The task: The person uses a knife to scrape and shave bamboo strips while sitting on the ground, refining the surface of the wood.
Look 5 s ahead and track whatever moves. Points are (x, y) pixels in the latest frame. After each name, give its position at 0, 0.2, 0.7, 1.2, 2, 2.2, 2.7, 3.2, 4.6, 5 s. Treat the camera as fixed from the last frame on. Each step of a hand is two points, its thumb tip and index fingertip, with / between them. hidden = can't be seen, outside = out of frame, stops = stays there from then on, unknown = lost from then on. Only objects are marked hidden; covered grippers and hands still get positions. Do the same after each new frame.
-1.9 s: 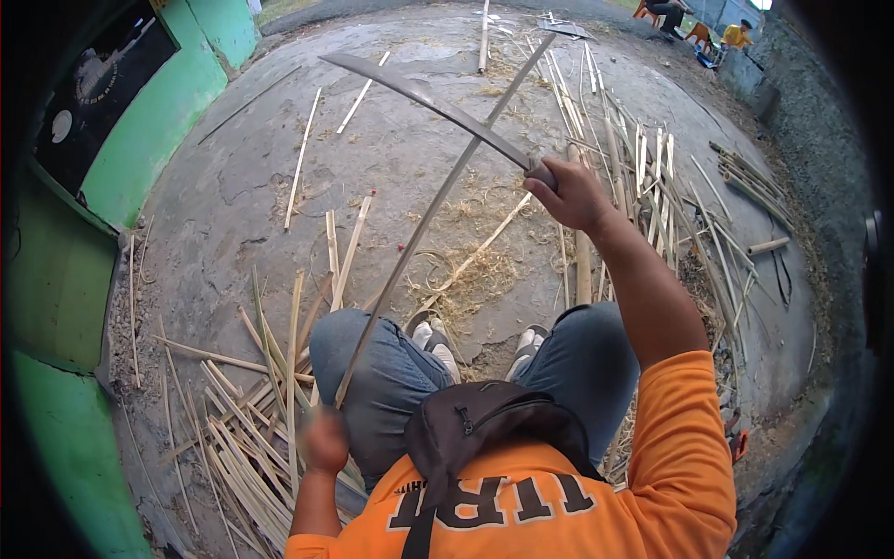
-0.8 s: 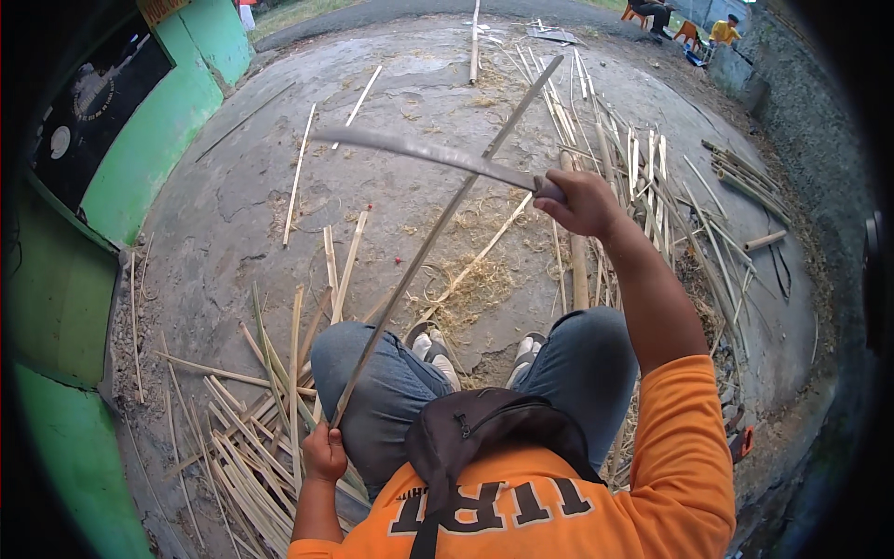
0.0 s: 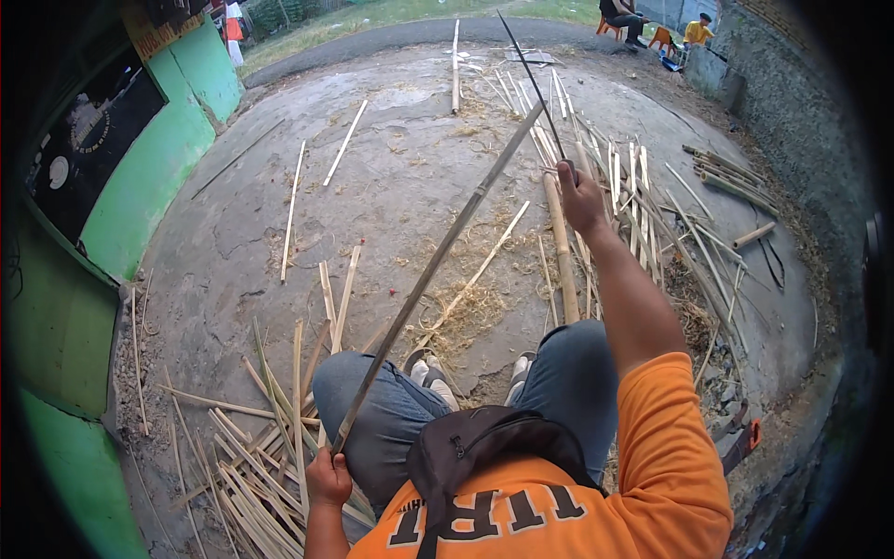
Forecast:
machete with a long steel blade: (542, 106) (529, 107) (519, 127) (407, 213) (370, 329) (372, 325) (369, 322) (366, 319) (349, 351) (348, 376)
thin bamboo strip: (434, 263) (410, 247) (330, 257) (367, 292) (366, 310) (361, 307) (375, 307) (376, 310) (396, 301) (396, 297)
left hand: (343, 449)/(337, 454) (340, 451)/(336, 455) (302, 453)/(295, 463) (321, 463)/(321, 469) (335, 466)/(326, 466) (336, 463)/(332, 469) (338, 462)/(332, 475) (340, 461)/(336, 470) (347, 461)/(351, 473) (349, 460)/(353, 472)
right hand: (559, 162)/(563, 186) (558, 171)/(557, 202) (537, 198)/(526, 227) (476, 262)/(486, 265) (439, 336)/(460, 316) (439, 333)/(461, 314) (442, 331)/(462, 311) (442, 328)/(461, 310) (430, 347)/(449, 324) (425, 368)/(442, 340)

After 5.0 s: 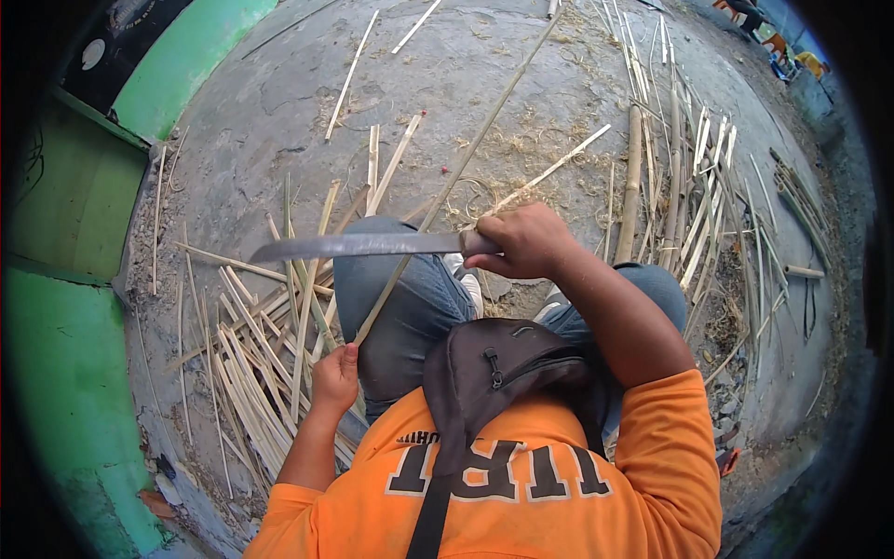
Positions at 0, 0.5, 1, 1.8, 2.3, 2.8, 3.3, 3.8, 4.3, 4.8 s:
machete with a long steel blade: (381, 245) (373, 267) (379, 234) (374, 269) (376, 254) (377, 259) (392, 220) (432, 153) (389, 234) (450, 153)
left hand: (356, 342)/(356, 355) (357, 342)/(356, 358) (360, 337)/(359, 355) (359, 334)/(357, 353) (357, 332)/(356, 351) (357, 331)/(356, 350) (357, 327)/(355, 348) (352, 331)/(351, 352) (348, 330)/(349, 357) (339, 336)/(340, 363)
right hand: (474, 256)/(501, 230) (464, 272)/(490, 241) (462, 255)/(493, 229) (461, 269)/(488, 239) (465, 257)/(492, 231) (464, 250)/(494, 223) (473, 242)/(504, 221) (503, 199)/(534, 189) (465, 254)/(495, 229) (510, 197)/(539, 188)

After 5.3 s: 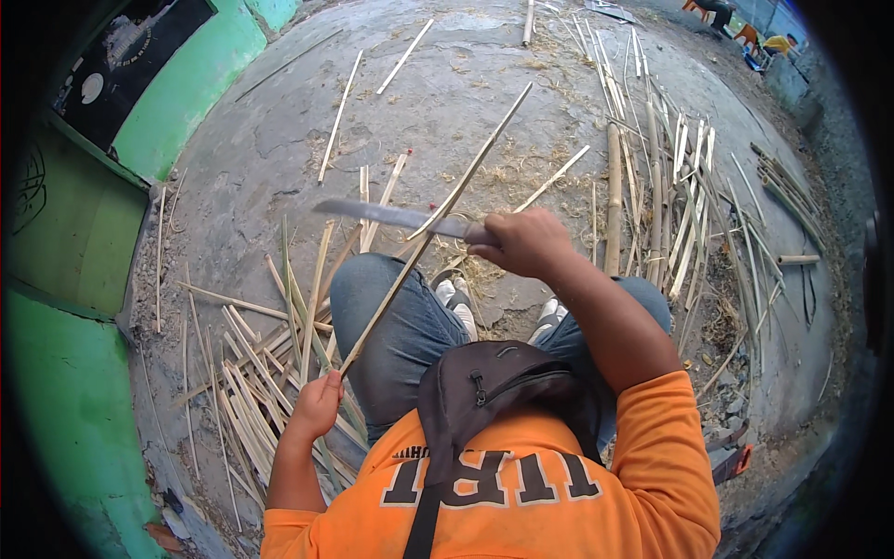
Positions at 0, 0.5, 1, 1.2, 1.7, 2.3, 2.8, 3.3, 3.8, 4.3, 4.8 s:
machete with a long steel blade: (412, 219) (443, 174) (411, 222) (394, 251) (453, 171) (467, 171) (400, 246) (477, 153) (499, 155) (472, 149) (472, 157)
thin bamboo strip: (434, 228) (441, 225) (436, 224) (438, 229) (430, 232) (428, 240) (431, 236) (424, 239) (411, 250) (402, 243) (405, 240)
left hand: (335, 368)/(339, 396) (341, 372)/(335, 394) (338, 370)/(334, 391) (330, 372)/(328, 393) (318, 378)/(316, 403) (313, 386)/(313, 412) (310, 380)/(311, 406) (304, 387)/(302, 414) (285, 403)/(283, 428) (321, 405)/(301, 392) (338, 381)/(325, 396)
right hand: (473, 246)/(501, 235) (499, 213)/(525, 208) (469, 245)/(496, 239) (473, 255)/(498, 239) (498, 207)/(519, 217) (514, 206)/(536, 202) (476, 253)/(499, 237) (518, 198)/(537, 201) (536, 195)/(554, 195) (521, 193)/(545, 194) (523, 196)/(539, 200)

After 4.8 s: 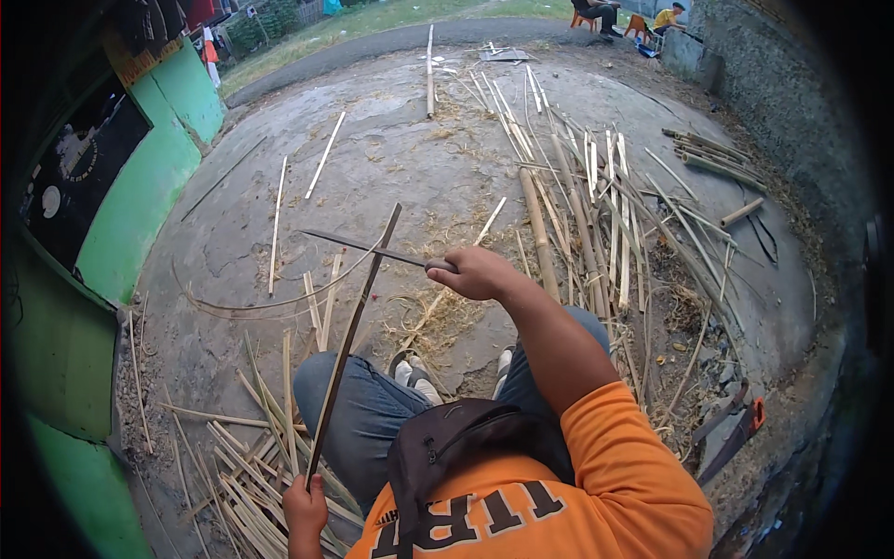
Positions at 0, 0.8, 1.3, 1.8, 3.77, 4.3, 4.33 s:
machete with a long steel blade: (383, 252) (400, 257) (339, 329) (379, 247) (450, 139) (426, 129) (425, 131)
thin bamboo strip: (348, 337) (349, 386) (346, 381) (341, 363) (288, 338) (302, 316) (302, 319)
left hand: (321, 472)/(314, 488) (303, 479)/(296, 491) (307, 470)/(302, 484) (300, 468)/(295, 484) (276, 442)/(271, 452) stops
right hand: (433, 273)/(452, 272) (439, 279)/(457, 270) (399, 327)/(421, 313) (420, 279)/(439, 282) (468, 193)/(468, 222) (458, 201)/(459, 223) (456, 203)/(457, 224)

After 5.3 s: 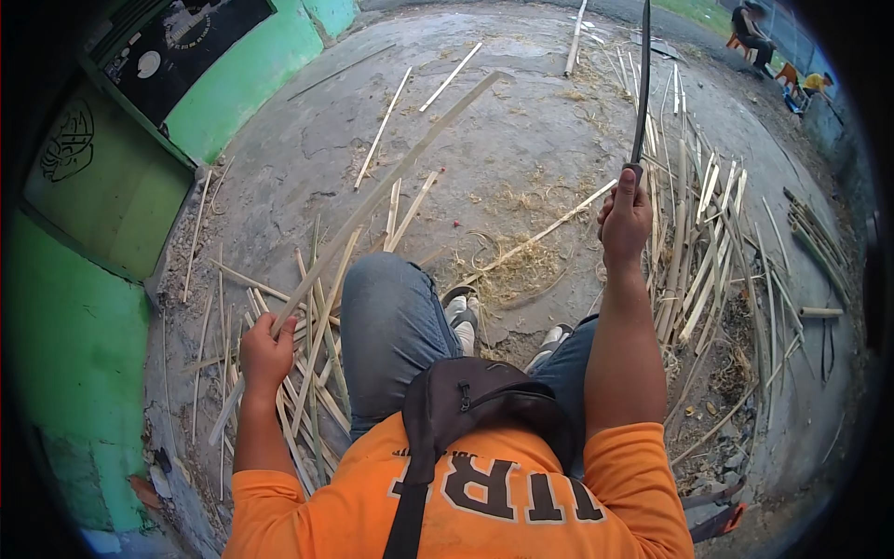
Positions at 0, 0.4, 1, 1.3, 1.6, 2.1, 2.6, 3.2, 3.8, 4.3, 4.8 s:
machete with a long steel blade: (644, 91) (734, 136) (669, 385) (648, 387) (653, 388) (620, 402) (631, 408) (664, 395) (701, 318) (700, 312) (705, 309)
left hand: (294, 317)/(282, 329) (287, 373)/(265, 362) (320, 390)/(318, 392) (324, 385)/(322, 386) (330, 390)/(328, 392) (335, 389)/(334, 391) (332, 388)/(331, 391) (323, 357)/(322, 352) (370, 363)/(366, 351) (384, 349)/(385, 336) (391, 326)/(385, 316)
right hand: (629, 167)/(614, 189) (698, 189)/(684, 201) (641, 418)/(645, 425) (614, 422)/(620, 429) (621, 424)/(630, 429) (594, 441)/(600, 443) (604, 449)/(610, 452) (643, 422)/(649, 424) (677, 346)/(681, 350) (677, 337)/(682, 342) (672, 318)/(671, 322)

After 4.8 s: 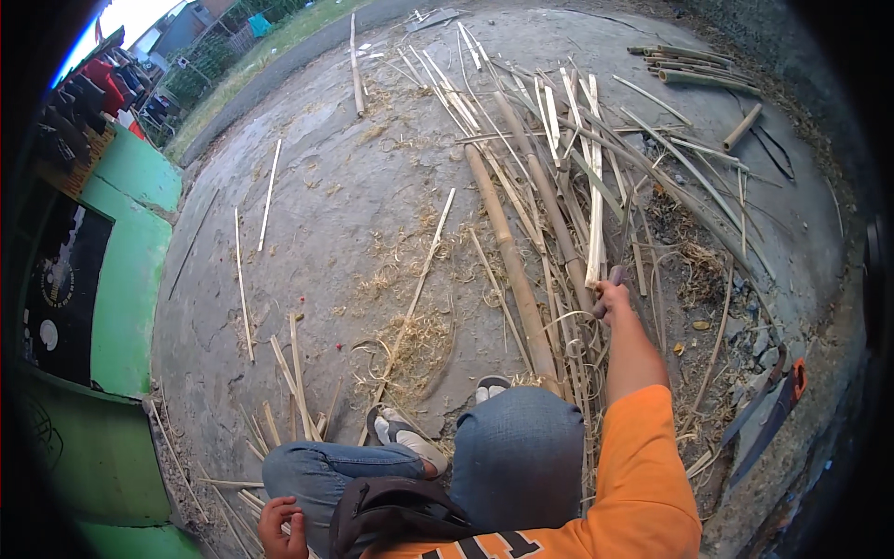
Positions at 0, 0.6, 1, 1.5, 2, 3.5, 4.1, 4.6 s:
machete with a long steel blade: (623, 245) (581, 275) (570, 265) (577, 257) (581, 273) (626, 389) (611, 394) (617, 391)
wide pale bamboo slat: (596, 189) (573, 213) (562, 206) (568, 204) (543, 219) (294, 313) (319, 487) (351, 472)
left hand: (307, 516)/(300, 510) (242, 451)/(241, 461) (291, 418)/(282, 410) (540, 282)/(514, 277) (502, 298)/(497, 289) (70, 391)/(75, 373) (228, 532)/(228, 521) (283, 518)/(264, 507)
right hand: (596, 280)/(598, 283) (549, 313)/(550, 317) (531, 298)/(536, 300) (540, 289)/(540, 289) (560, 339)/(567, 334) (614, 433)/(617, 434) stops

